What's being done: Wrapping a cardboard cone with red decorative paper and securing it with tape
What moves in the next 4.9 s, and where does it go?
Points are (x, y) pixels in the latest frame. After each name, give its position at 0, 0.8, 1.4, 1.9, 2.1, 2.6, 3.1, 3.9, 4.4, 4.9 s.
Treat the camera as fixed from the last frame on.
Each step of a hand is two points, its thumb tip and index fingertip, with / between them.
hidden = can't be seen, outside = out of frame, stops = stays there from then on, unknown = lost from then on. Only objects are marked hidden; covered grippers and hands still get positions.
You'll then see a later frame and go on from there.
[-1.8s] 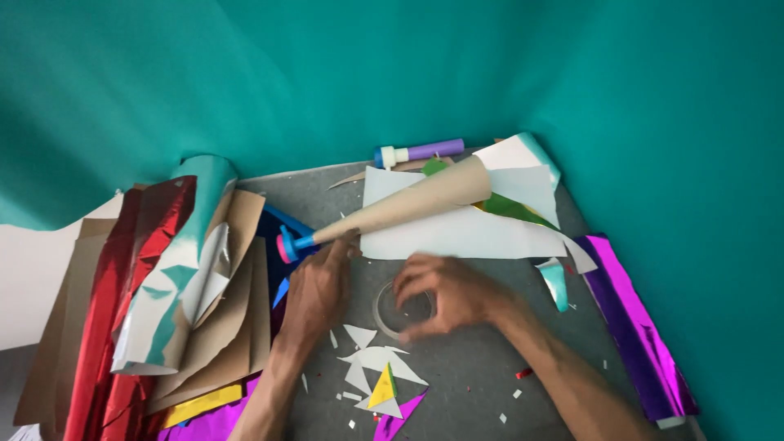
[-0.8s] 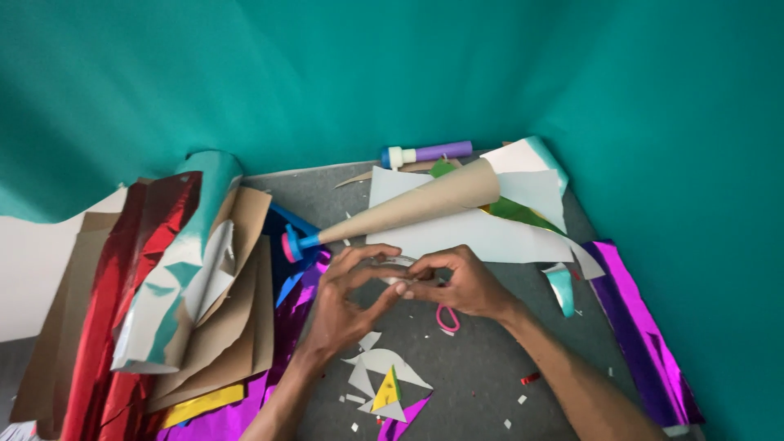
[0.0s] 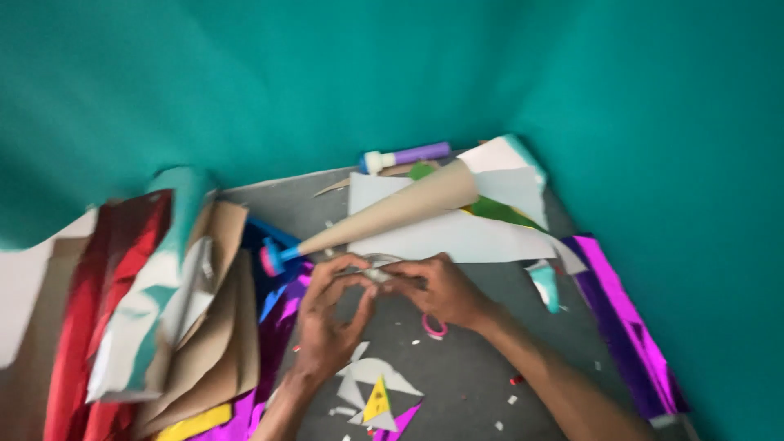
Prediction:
clear tape roll: (383, 268) (386, 281) (375, 295) (378, 295) (378, 296) (377, 300) (376, 299) (386, 291) stops
red foil sheet with white back: (132, 251) (132, 251) (132, 251) (132, 251) (96, 280) (106, 290) outside (108, 259) (255, 283) (309, 276)
rolled red foil sheet: (78, 331) (78, 331) (78, 331) (78, 331) (78, 331) (81, 430) (45, 365) (180, 319) (280, 385) (343, 217)
left hand: (371, 287)/(371, 283) (348, 274)/(345, 275) (338, 280)/(331, 265) (165, 281)/(162, 262) (115, 297)/(77, 293) (96, 303)/(92, 311) outside (27, 292)/(42, 287) (238, 328)/(231, 314) (291, 323)/(179, 286)
right hand: (385, 283)/(374, 272) (378, 292)/(382, 291) (362, 338)/(365, 319) (368, 339)/(368, 318) (369, 337)/(367, 317) (369, 337)/(367, 319) (369, 333)/(367, 318) (355, 311)/(346, 279) outside/(305, 284) (350, 293)/(329, 288)

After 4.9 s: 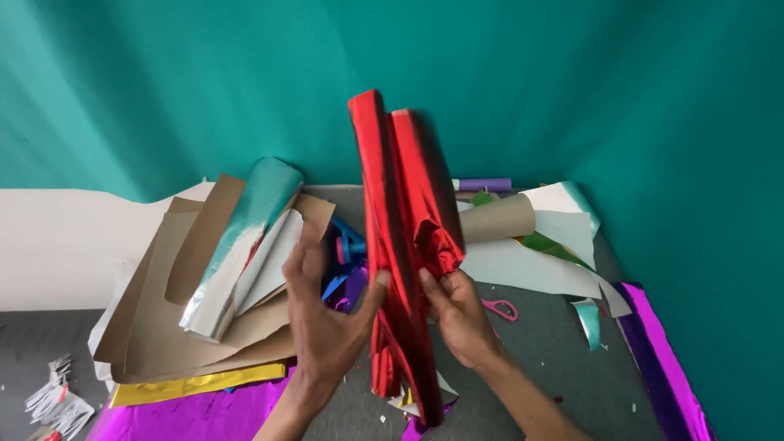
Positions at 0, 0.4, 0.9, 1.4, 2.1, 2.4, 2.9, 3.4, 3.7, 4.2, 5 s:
red foil sheet with white back: (392, 251) (386, 256) (287, 254) (193, 278) outside (88, 322) (389, 248) (475, 271) (488, 269) (500, 253) (507, 294)
rolled red foil sheet: (429, 208) (414, 212) (353, 195) (301, 199) (185, 238) (196, 226) (219, 220) stops
left hand: (382, 278)/(311, 230) (386, 292)/(377, 288) (290, 273)/(298, 253) (107, 332)/(130, 271) outside (101, 368)/(116, 356) (416, 332)/(394, 279) (434, 314)/(429, 273) (487, 339)/(426, 257) (455, 293)/(426, 271) (418, 269)/(404, 232)
right hand: (421, 273)/(401, 269) (415, 274)/(402, 276) (370, 243)/(386, 267) (353, 225)/(339, 183) (242, 246)/(216, 232) (236, 240)/(218, 213) (376, 261)/(349, 266) (486, 264)/(463, 268) (507, 274)/(485, 271) (492, 368)/(483, 328) (551, 432)/(548, 407)

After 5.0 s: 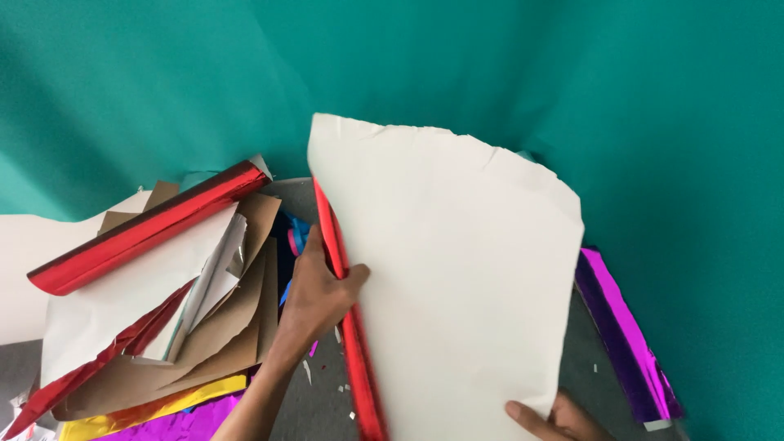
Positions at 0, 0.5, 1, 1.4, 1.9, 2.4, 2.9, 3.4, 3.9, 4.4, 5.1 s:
clear tape roll: (392, 279) (392, 279) (392, 279) (392, 279) (392, 279) (392, 279) (392, 279) (391, 282) (345, 273) (341, 190) (346, 206)
cardboard cone with blue mouthpiece: (298, 236) (298, 236) (298, 236) (298, 236) (298, 236) (298, 236) (298, 236) (298, 236) (298, 236) (298, 236) (396, 202)
red foil sheet with white back: (447, 282) (471, 296) (465, 279) (454, 289) (500, 326) (518, 323) (506, 332) (506, 329) (504, 332) (504, 328) (516, 326)
left hand: (358, 265)/(345, 227) (373, 279)/(376, 230) (360, 209)/(382, 192) (360, 199)/(386, 203) (386, 296)/(380, 285) (414, 317)/(410, 281) (388, 249)/(372, 222) (378, 267)/(378, 254) (322, 252)/(333, 249) (316, 200)/(307, 171) (349, 224)/(347, 214)
right hand: (513, 406)/(511, 381) (575, 383)/(577, 334) (559, 433)/(578, 355) (567, 374)/(584, 307) (592, 328)/(626, 275) (600, 298)/(630, 249) (549, 387)/(569, 406) outside/(547, 395) (575, 425)/(544, 392) (569, 424)/(547, 398) outside/(551, 398)

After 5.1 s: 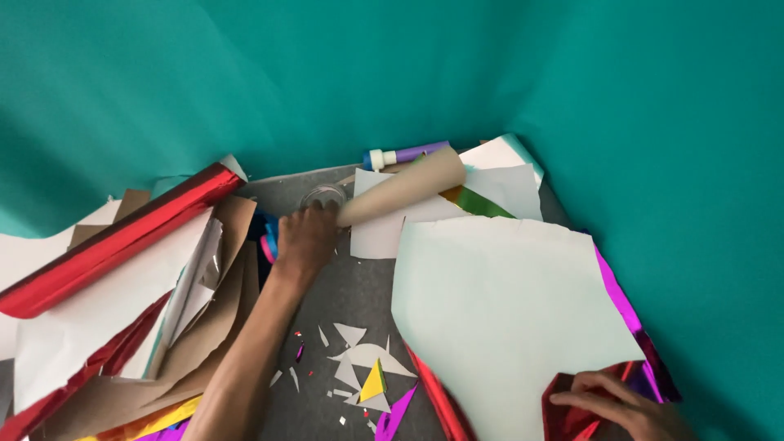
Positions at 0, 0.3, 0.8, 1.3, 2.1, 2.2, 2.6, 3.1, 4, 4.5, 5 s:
cardboard cone with blue mouthpiece: (374, 201) (360, 170) (373, 255) (451, 295) (428, 314) (415, 321) (399, 329) (407, 332) (393, 329) (436, 303) (449, 287)
red foil sheet with white back: (508, 321) (494, 301) (460, 261) (467, 257) (450, 275) (446, 271) (439, 273) (444, 267) (452, 271) (468, 265) (465, 278)
gold-green foil strip: (475, 202) (444, 178) (411, 153) (382, 144) (360, 163) (354, 176) (355, 180) (360, 181) (360, 181) (362, 186) (356, 186)
left hand: (331, 223)/(329, 213) (330, 229)/(314, 212) (373, 313)/(383, 306) (476, 363)/(463, 342) (431, 405)/(455, 408) (457, 396)/(461, 401) (490, 374)/(480, 361) (508, 371)/(480, 348) (435, 374)/(455, 341) (361, 270)/(326, 230) (363, 299)/(357, 279)
right hand: outside/(547, 392) (528, 425)/(527, 358) (523, 349)/(505, 325) (467, 410)/(486, 334) (491, 403)/(489, 355) (501, 416)/(477, 358) (524, 398)/(494, 343) (526, 404)/(527, 362) (509, 399)/(514, 361) (538, 389)/(557, 357) (567, 386)/(593, 360)

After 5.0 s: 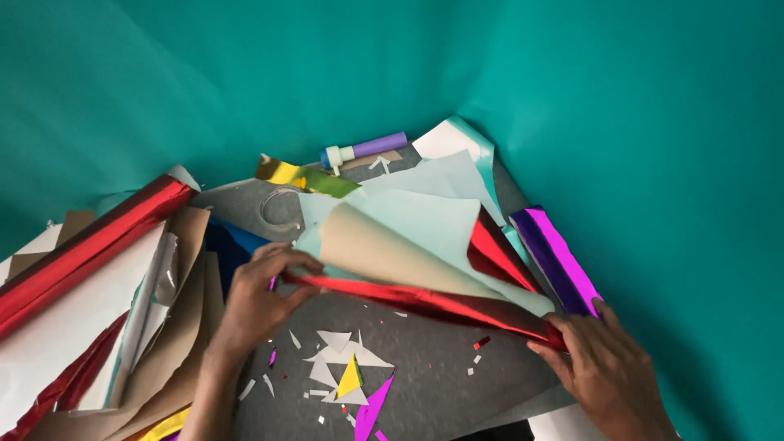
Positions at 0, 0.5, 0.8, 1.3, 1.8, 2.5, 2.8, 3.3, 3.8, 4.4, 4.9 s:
cardboard cone with blue mouthpiece: (410, 269) (397, 300) (396, 303) (398, 306) (394, 308) (387, 299) (387, 294) (375, 207) (497, 358) (517, 392) (569, 416)
red foil sheet with white back: (423, 257) (409, 258) (410, 255) (412, 253) (411, 253) (408, 251) (407, 250) (399, 230) (421, 160) (478, 185) (551, 185)
gold-green foil strip: (306, 179) (304, 174) (304, 174) (304, 174) (304, 174) (304, 174) (304, 174) (262, 175) (291, 166) (381, 121) (366, 126)
left hand: (325, 291)/(317, 271) (388, 370)/(388, 318) (481, 356)/(498, 320) (465, 329)/(492, 317) (472, 332)/(491, 319) (463, 329)/(485, 316) (464, 329)/(483, 314) (474, 302)/(473, 253) (350, 228)/(324, 200) (317, 150)/(340, 132) (342, 122)/(329, 107)
right hand: (527, 348)/(548, 320) (516, 365)/(523, 326) (509, 366)/(517, 316) (532, 372)/(541, 321) (511, 366)/(511, 322) (491, 356)/(492, 329) (492, 352)/(491, 332) (495, 326)/(493, 304) (487, 323)/(453, 298) (510, 351)/(490, 345) (577, 379)/(562, 368)

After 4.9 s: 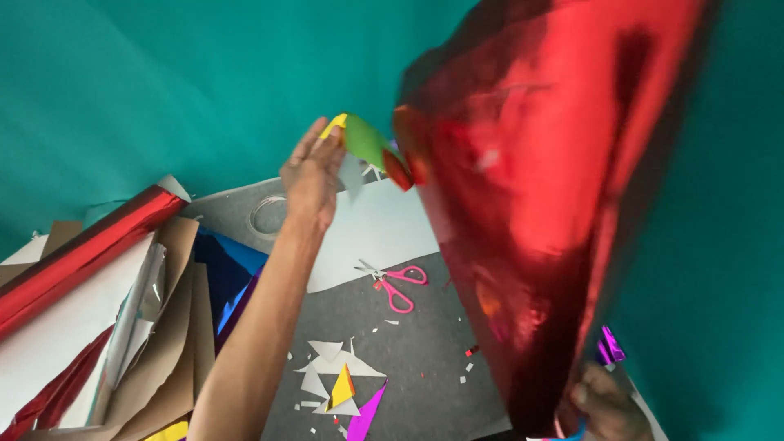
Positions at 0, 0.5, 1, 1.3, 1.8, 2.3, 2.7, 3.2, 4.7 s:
cardboard cone with blue mouthpiece: (566, 429) (558, 425) (501, 426) (499, 427) (509, 407) (515, 393) (516, 398) (518, 395) (494, 393)
red foil sheet with white back: (545, 196) (593, 193) (474, 192) (495, 195) (474, 194) (469, 182) (457, 188) (451, 184) (393, 186)
gold-green foil strip: (361, 138) (361, 196) (363, 206) (363, 206) hidden hidden hidden hidden hidden
left hand: (338, 135)/(325, 119) (351, 179)/(356, 176) (402, 233)/(430, 232) (411, 236)/(433, 222) (353, 205)/(361, 187) (337, 206)/(339, 190) (345, 207)/(348, 195) (343, 208)/(339, 201) (335, 208)/(329, 188)
right hand: (574, 391)/(558, 379) (566, 385)/(543, 364) (496, 373)/(462, 340) (501, 381)/(476, 375) (509, 352)/(478, 306) (513, 342)/(481, 307) (520, 328)/(487, 286) (519, 345)/(480, 308) (485, 311)/(447, 279)

